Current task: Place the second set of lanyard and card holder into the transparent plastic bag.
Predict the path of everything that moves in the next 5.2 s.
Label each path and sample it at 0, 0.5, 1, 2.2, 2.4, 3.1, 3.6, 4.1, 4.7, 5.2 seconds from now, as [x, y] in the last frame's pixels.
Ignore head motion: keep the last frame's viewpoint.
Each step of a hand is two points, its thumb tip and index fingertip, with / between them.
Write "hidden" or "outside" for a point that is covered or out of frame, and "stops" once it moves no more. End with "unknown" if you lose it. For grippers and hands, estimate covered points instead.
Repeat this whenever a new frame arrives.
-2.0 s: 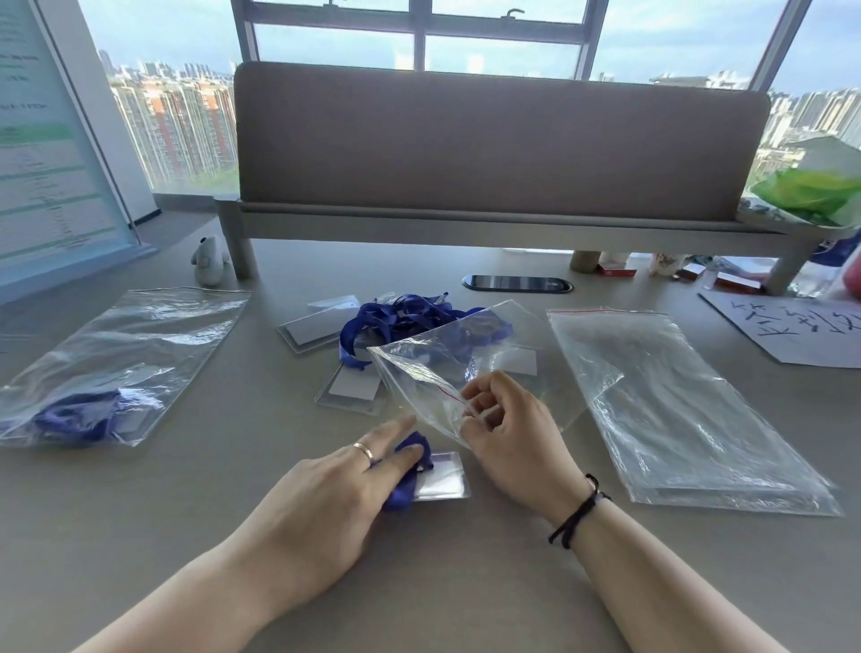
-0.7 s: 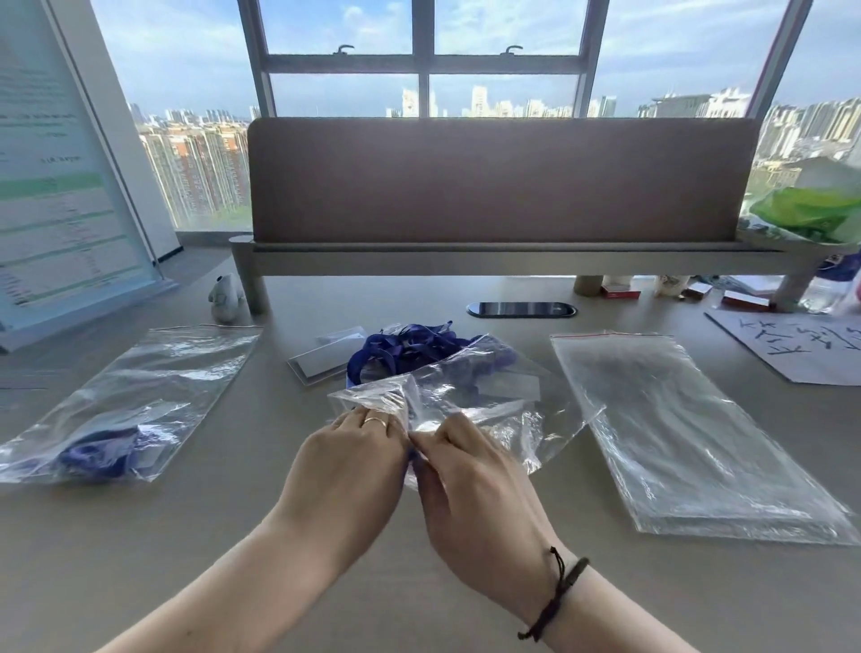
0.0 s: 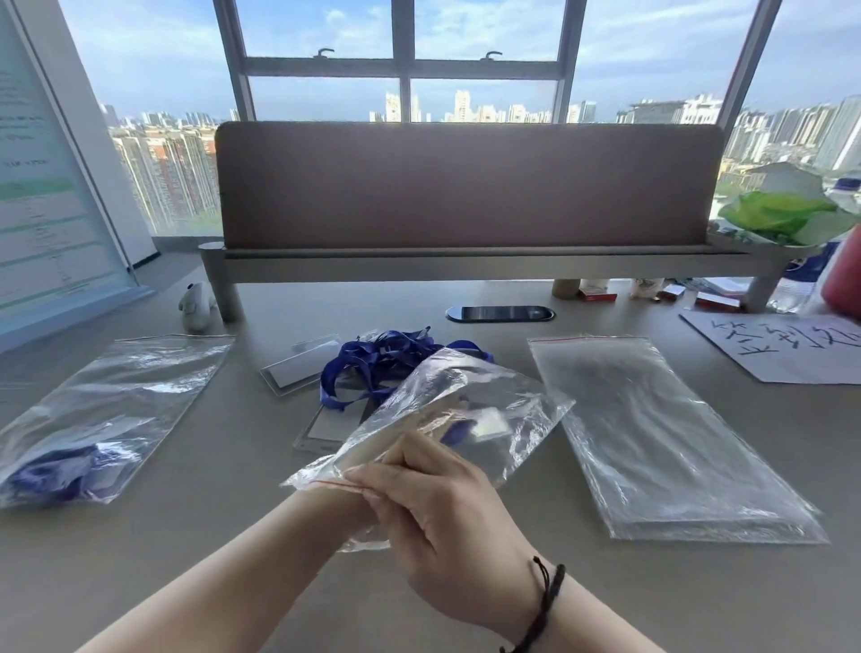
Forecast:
clear zip plastic bag: [451, 424] [418, 454] [346, 549] [242, 506] [227, 450] [291, 402] [278, 508] [80, 396] [33, 423] [25, 399]
blue lanyard with clear card holder: [398, 450] [410, 432] [382, 480] [354, 508] [327, 537] [296, 513] [280, 542] [100, 439] [36, 469] [45, 475]
right hand: [374, 478]/[346, 461] [388, 475]/[395, 489] [234, 591]/[276, 595] [292, 304]/[305, 312] [329, 246]/[335, 249] [412, 217]/[418, 223] [384, 428]/[385, 377] [249, 332]/[258, 252] [170, 387]/[200, 334] [51, 445]/[60, 419]

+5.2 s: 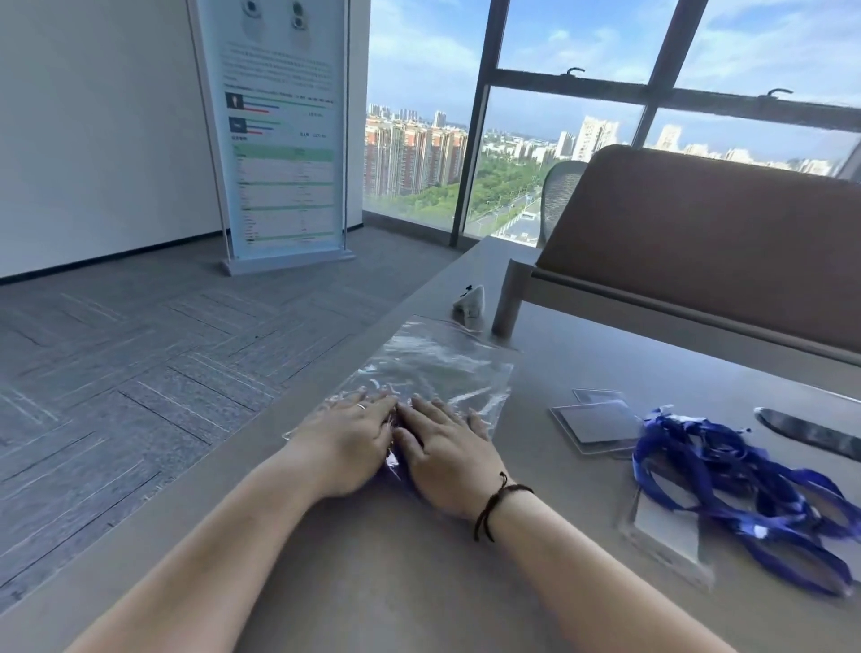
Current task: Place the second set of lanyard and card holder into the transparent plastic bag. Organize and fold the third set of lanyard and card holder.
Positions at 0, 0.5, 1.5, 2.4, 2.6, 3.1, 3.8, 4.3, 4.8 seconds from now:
clear zip plastic bag: [424, 388] [433, 393] [487, 444] stops
blue lanyard with clear card holder: [394, 455] [409, 461] [522, 518] stops
clear card holder with white card: [669, 528] [669, 528] [772, 630] outside outside stops
tangled bunch of blue lanyards: [733, 485] [733, 485] [733, 485] [746, 495] [789, 522] [800, 555] [776, 549] [749, 516] [780, 553]
left hand: [390, 417]/[395, 388] [393, 422]/[394, 393] outside/[678, 589] [727, 596]/[702, 547] [736, 591]/[708, 507] [767, 574]/[734, 479] outside outside outside
right hand: [397, 424]/[394, 395] [408, 424]/[412, 391] [804, 623]/[793, 555] outside outside outside [846, 519]/[839, 460] outside/[844, 493] outside

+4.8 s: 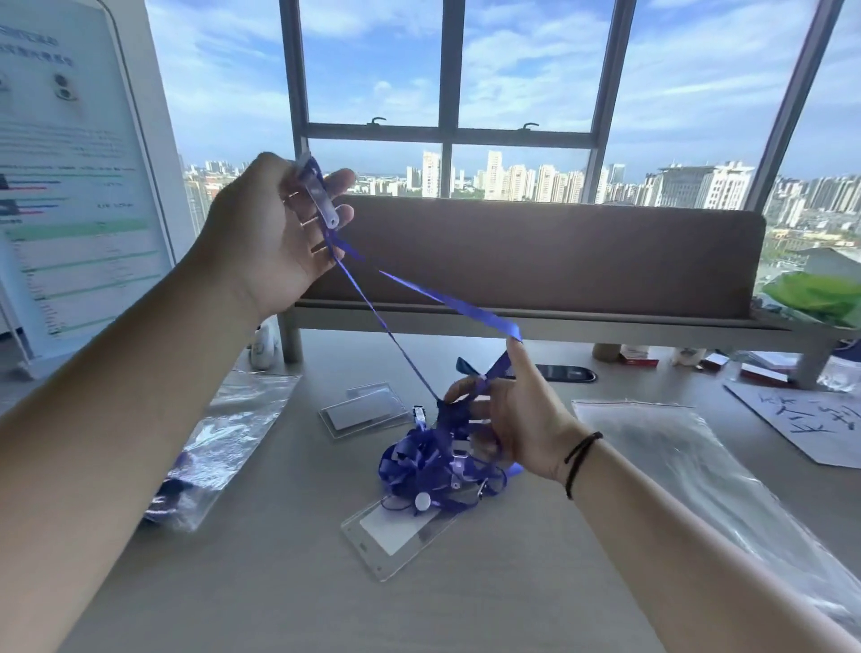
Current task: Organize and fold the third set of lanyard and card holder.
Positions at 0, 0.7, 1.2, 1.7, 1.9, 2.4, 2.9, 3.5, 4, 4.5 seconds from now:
blue lanyard: [370, 269] [334, 350] [351, 356] [292, 471] [295, 493] [343, 497] [410, 487] [461, 508] [437, 510] [396, 510]
tangled bunch of blue lanyards: [441, 458] [439, 469] [449, 470] [424, 464] [424, 440] [447, 417] [469, 419] stops
left hand: [311, 177]/[321, 175] [306, 227]/[309, 244] [257, 334]/[248, 351] [291, 354]/[306, 370] [369, 459]/[362, 480] [384, 526]/[369, 542] [361, 414]/[369, 434] [375, 487]/[390, 430] [327, 430]/[335, 428] [276, 419]/[282, 435]
right hand: [504, 336]/[456, 402] [454, 429]/[469, 451] [532, 392]/[500, 388] [419, 505]/[430, 453] [436, 460]/[452, 458] [467, 419]/[471, 411] [403, 503]/[399, 495] [452, 491]/[449, 521] [422, 528]/[436, 549] [452, 525]/[446, 525]

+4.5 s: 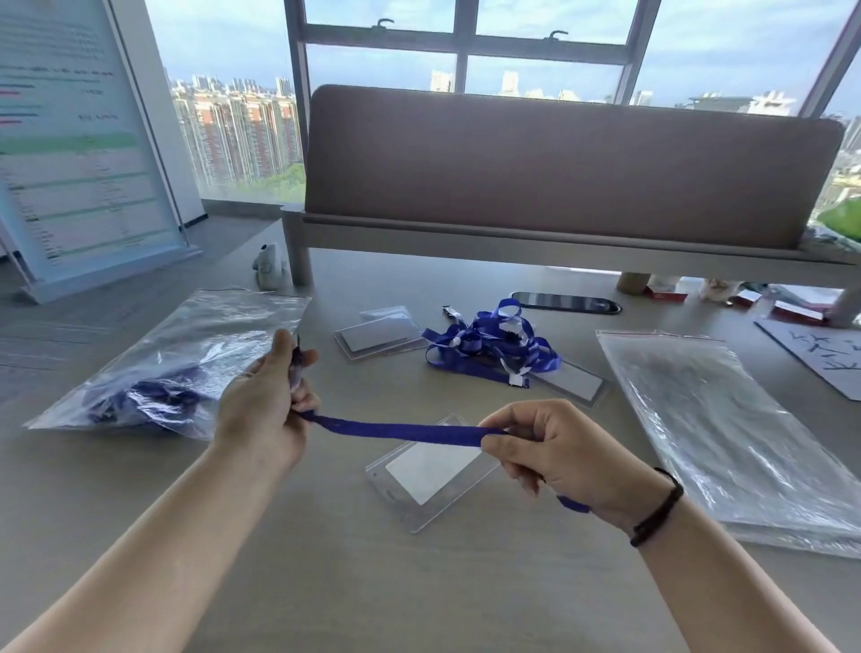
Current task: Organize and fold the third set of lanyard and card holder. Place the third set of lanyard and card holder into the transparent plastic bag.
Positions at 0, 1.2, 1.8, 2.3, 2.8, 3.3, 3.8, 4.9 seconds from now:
blue lanyard: [410, 432] [418, 441] [414, 387] [441, 441] [418, 446] [387, 433] stops
clear zip plastic bag: [720, 431] [720, 431] [720, 431] [720, 431] [720, 431] [720, 431] [717, 432] [660, 452]
left hand: [291, 333]/[299, 348] [439, 400]/[422, 456] [463, 376]/[428, 396] [467, 443]/[468, 437] [503, 502]/[483, 420] [546, 471]/[525, 387] [680, 439]/[671, 396] [605, 335]/[572, 328]
right hand: [481, 443]/[473, 443] [464, 447]/[480, 444] [463, 427]/[470, 429] [488, 454]/[479, 445] [482, 468]/[484, 473] [566, 448]/[566, 435] [680, 422]/[685, 424] [704, 406]/[705, 422]

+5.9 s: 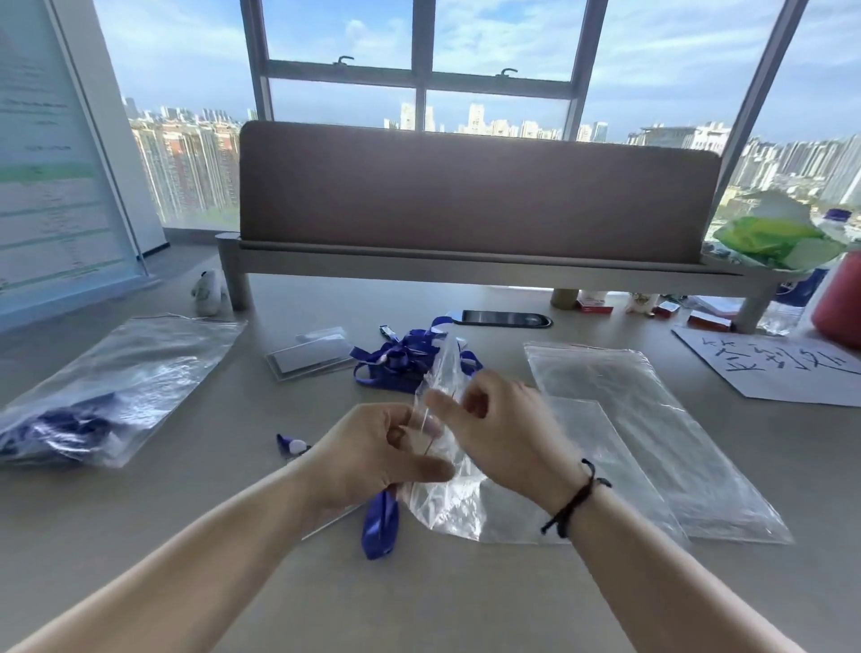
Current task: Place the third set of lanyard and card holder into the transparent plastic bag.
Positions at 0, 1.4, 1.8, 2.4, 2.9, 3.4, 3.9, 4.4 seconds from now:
clear card holder with white card: [336, 517] [336, 517] [341, 483] [340, 476] [345, 448] [336, 412] [407, 454] [395, 475]
blue lanyard: [377, 518] [370, 501] [342, 475] [351, 477] [355, 451] [335, 415] [411, 487] [399, 474]
clear zip plastic bag: [538, 471] [482, 442] [481, 439] [483, 442] [483, 440] [483, 441] [463, 442] [472, 433]
left hand: [452, 477]/[441, 447] [407, 510]/[364, 417] [326, 477]/[342, 446] [375, 492]/[374, 451] [342, 467]/[354, 423] [286, 453]/[337, 390] [353, 477]/[421, 460] [337, 474]/[407, 455]
right hand: [428, 393]/[464, 418] [440, 429]/[433, 418] [440, 431]/[434, 418] [435, 434]/[432, 420] [438, 432]/[435, 418] [434, 437]/[431, 426] [427, 471]/[400, 462] [441, 441]/[422, 430]

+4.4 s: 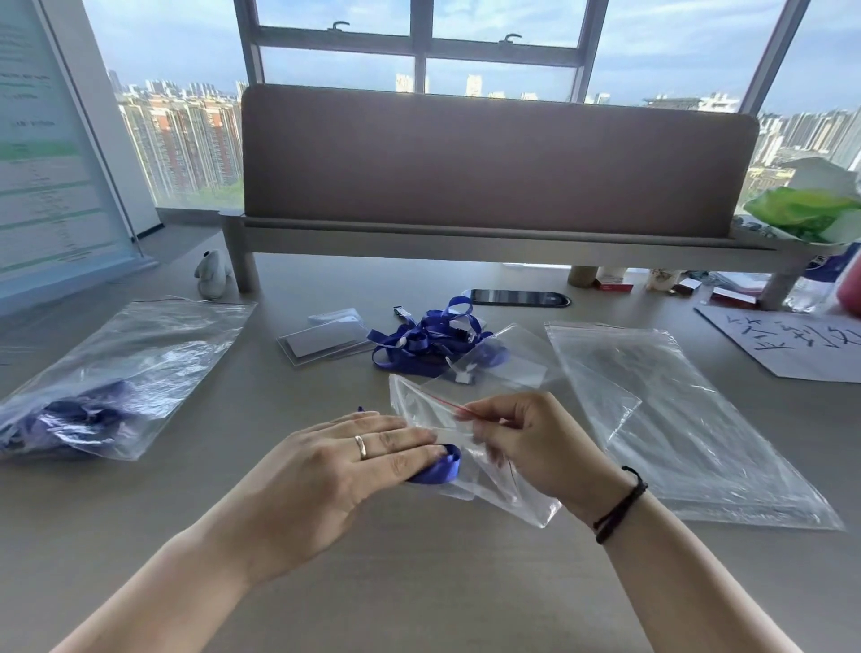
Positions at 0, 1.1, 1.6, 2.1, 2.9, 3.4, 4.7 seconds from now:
clear card holder with white card: [444, 471] [460, 476] [434, 465] [416, 498] [480, 529] [450, 544] [362, 507]
blue lanyard: [436, 466] [457, 475] [432, 489] [417, 508] [430, 531] [402, 539] [347, 500]
clear zip plastic bag: [509, 420] [504, 436] [481, 463] [481, 471] [462, 497] [441, 486] [407, 441]
left hand: [366, 465]/[441, 445] [419, 469]/[399, 419] [383, 446]/[367, 405] [387, 415]/[367, 416] [352, 405]/[364, 419] [314, 345]/[304, 335] [339, 436]/[333, 449]
right hand: [472, 428]/[453, 417] [475, 400]/[456, 396] [428, 439]/[414, 422] [383, 470]/[380, 459] [413, 326]/[419, 355] [489, 278]/[470, 300] [467, 355]/[456, 355]

